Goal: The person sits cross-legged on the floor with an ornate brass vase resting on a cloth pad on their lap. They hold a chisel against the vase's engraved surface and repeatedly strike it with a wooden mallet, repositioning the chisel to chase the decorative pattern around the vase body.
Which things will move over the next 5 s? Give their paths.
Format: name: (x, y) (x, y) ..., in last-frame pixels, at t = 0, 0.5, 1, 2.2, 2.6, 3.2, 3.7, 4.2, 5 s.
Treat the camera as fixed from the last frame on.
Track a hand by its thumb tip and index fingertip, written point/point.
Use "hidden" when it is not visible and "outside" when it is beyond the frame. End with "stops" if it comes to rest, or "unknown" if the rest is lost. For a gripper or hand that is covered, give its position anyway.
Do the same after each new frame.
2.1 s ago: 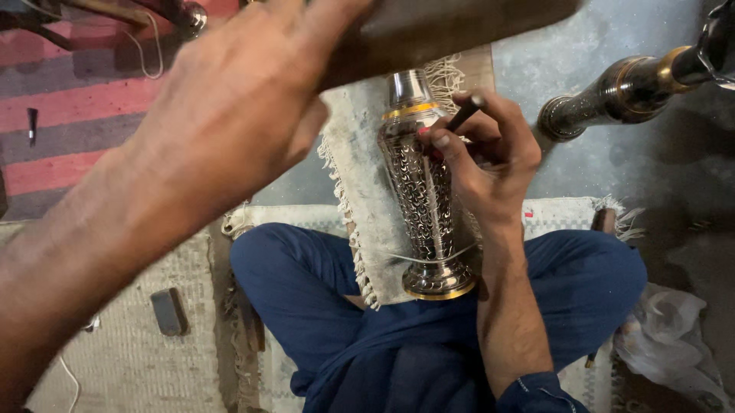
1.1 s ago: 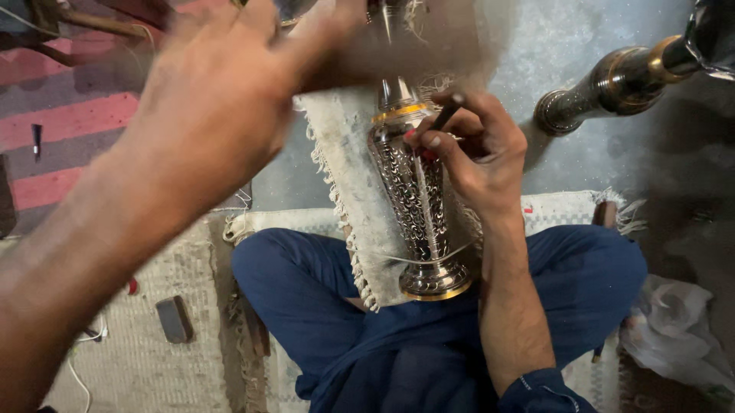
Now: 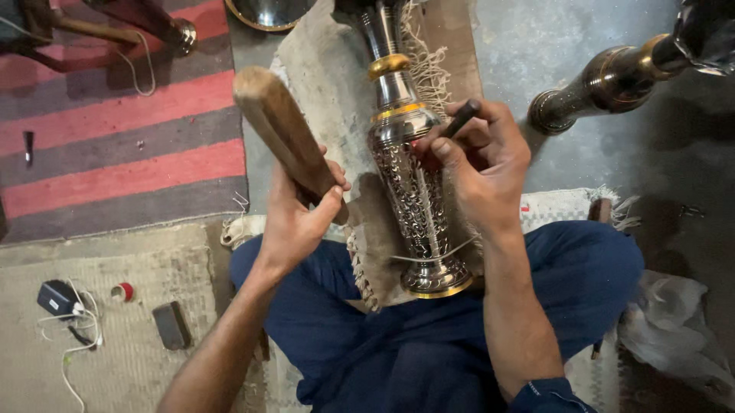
wooden mallet stick: (292, 143) (352, 104) hidden (285, 67) (301, 71) (363, 49) (290, 113) (300, 151) (298, 121)
metal chisel with red-wrapped tip: (455, 124) (448, 131) (453, 127) (447, 132) (446, 132) (447, 129) (473, 134) (439, 144) (439, 143)
left hand: (333, 189)/(312, 141) (302, 148)/(323, 87) unknown
right hand: (439, 137)/(457, 108) (434, 140)/(457, 116) (437, 135)/(460, 111) (437, 139)/(457, 113) (434, 139)/(453, 115) (435, 140)/(448, 111) (454, 141)/(476, 111) (423, 152)/(442, 120) (423, 153)/(447, 125)

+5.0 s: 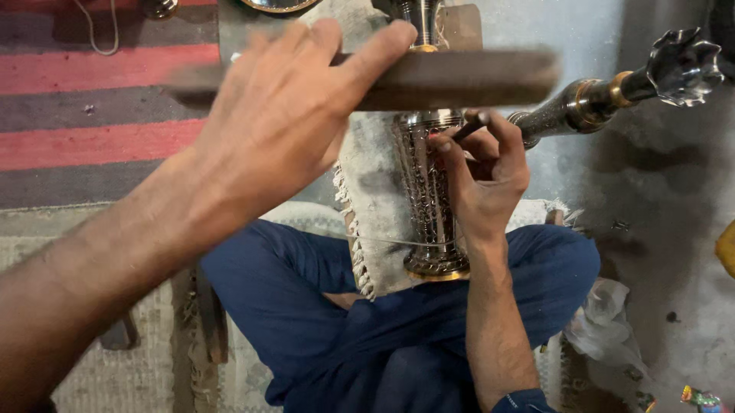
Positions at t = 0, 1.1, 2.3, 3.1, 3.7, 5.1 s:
wooden mallet stick: (367, 83) (331, 88) (401, 48) (214, 239) (200, 328) (269, 222)
metal chisel with red-wrapped tip: (463, 132) (457, 132) (467, 129) (607, 225) (590, 409) (463, 137)
left hand: (335, 87)/(399, 27) (320, 88)/(383, 43) (335, 83)/(402, 5) (237, 247)/(209, 211) (240, 327)/(220, 294) (303, 244)/(288, 218)
right hand: (446, 140)/(473, 116) (450, 141)/(469, 117) (455, 134)/(477, 115) (603, 233)/(608, 228) (538, 365)/(567, 369) (450, 154)/(448, 110)

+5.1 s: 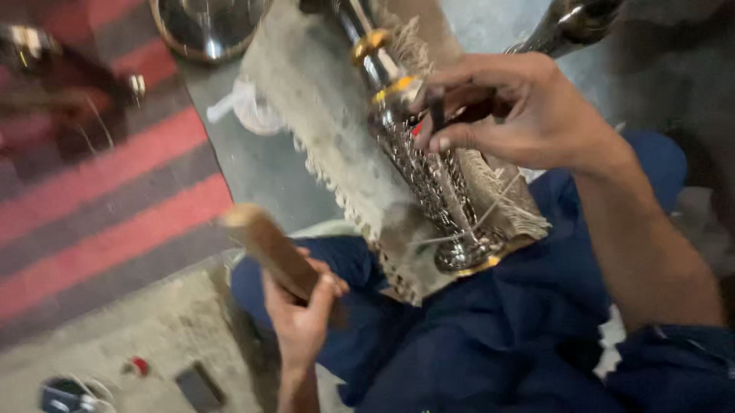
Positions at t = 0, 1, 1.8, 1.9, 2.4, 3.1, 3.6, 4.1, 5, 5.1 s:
wooden mallet stick: (287, 266) (308, 212) (317, 159) (310, 161) (318, 172) (300, 165) (316, 161) (258, 202) (306, 173) (309, 174)
metal chisel with red-wrapped tip: (435, 117) (396, 120) (392, 116) (390, 115) (398, 121) (395, 122) (400, 119) (386, 130) (380, 68) (381, 70)
left hand: (328, 275)/(304, 255) (333, 248)/(294, 213) (311, 210)/(279, 144) (308, 209)/(275, 143) (304, 209)/(279, 144) (304, 199)/(277, 138) (305, 204)/(276, 136) (301, 209)/(255, 161) (345, 216)/(300, 177) (343, 220)/(291, 173)
right hand: (429, 139)/(407, 95) (413, 140)/(377, 101) (410, 138)/(383, 104) (409, 139)/(384, 109) (413, 135)/(382, 109) (417, 138)/(383, 112) (412, 133)/(378, 111) (409, 144)/(374, 121) (401, 94)/(366, 57) (400, 94)/(363, 56)

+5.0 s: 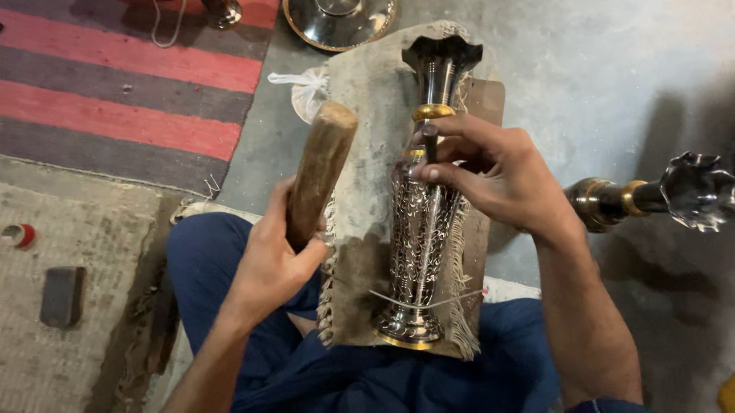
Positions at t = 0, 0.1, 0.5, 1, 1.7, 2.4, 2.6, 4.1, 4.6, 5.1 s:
wooden mallet stick: (316, 181) (318, 183) (330, 169) (315, 140) (335, 140) (321, 139) (330, 135) (309, 115) (337, 133) (357, 109)
metal chisel with red-wrapped tip: (430, 147) (430, 149) (428, 161) (426, 146) (428, 148) (426, 150) (424, 147) (444, 159) (450, 153) (447, 159)
left hand: (322, 237)/(309, 181) (318, 239)/(305, 173) (308, 206)/(315, 126) (299, 197)/(291, 118) (302, 178)/(319, 101) (298, 171)/(317, 93) (301, 172)/(314, 94) (308, 187)/(299, 131) (293, 173)/(320, 102) (310, 158)/(338, 75)
right hand: (432, 176)/(425, 132) (431, 175)/(423, 130) (429, 179)/(421, 144) (423, 175)/(423, 126) (422, 173)/(427, 130) (423, 171)/(422, 133) (423, 171)/(421, 131) (436, 185)/(438, 142) (440, 174)/(448, 129) (435, 179)/(447, 138)

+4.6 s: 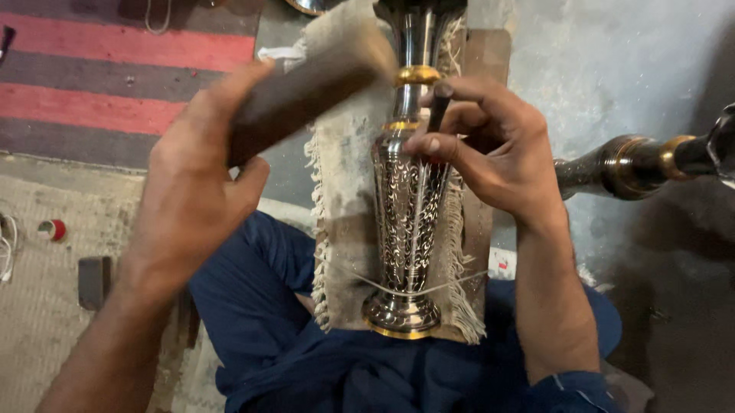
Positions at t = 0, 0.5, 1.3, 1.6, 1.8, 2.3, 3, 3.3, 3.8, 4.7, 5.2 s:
wooden mallet stick: (287, 106) (294, 75) (317, 64) (287, 96) (285, 98) (289, 48) (290, 244) (253, 259) (253, 259) (290, 138) (207, 60)
metal chisel with red-wrapped tip: (435, 116) (433, 124) (433, 122) (431, 126) (430, 127) (430, 126) outside (497, 313) (529, 192) (439, 134) (445, 128)
left hand: (259, 154)/(264, 70) (269, 137)/(270, 34) (268, 125)/(294, 32) (265, 122)/(284, 30) (264, 122)/(282, 27) (256, 105)/(291, 16) (284, 262)/(291, 204) (443, 349)/(464, 338) (429, 344)/(438, 349) (279, 188)/(286, 130) (251, 77)/(290, 11)
right hand: (426, 142)/(430, 87) (421, 149)/(430, 98) (423, 149)/(429, 98) (422, 150)/(426, 99) (420, 150)/(424, 100) (424, 155)/(427, 106) outside (465, 395)/(495, 361) (506, 201)/(536, 179) (421, 150)/(441, 116) (426, 143)/(446, 108)

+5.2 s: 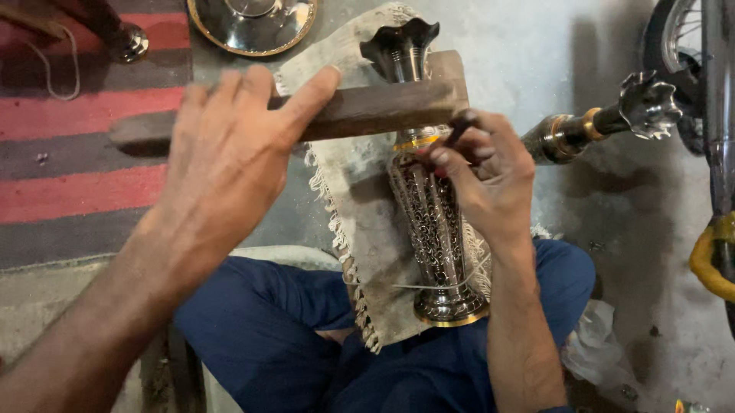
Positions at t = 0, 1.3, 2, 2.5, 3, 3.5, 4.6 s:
wooden mallet stick: (299, 117) (324, 111) (326, 118) (312, 129) (316, 117) (318, 140) (351, 105)
metal chisel with red-wrapped tip: (452, 137) (453, 140) (450, 143) (445, 144) (438, 148) (443, 149) (444, 143)
left hand: (287, 125)/(339, 64) (305, 119)/(354, 61) (303, 128)/(345, 63) (322, 190)/(306, 131) (292, 161)/(318, 96) (298, 152)/(314, 82) (300, 147)/(329, 84)
right hand: (437, 152)/(450, 120) (443, 149)/(459, 127) (440, 152)/(454, 126) (437, 162)/(442, 130) stops

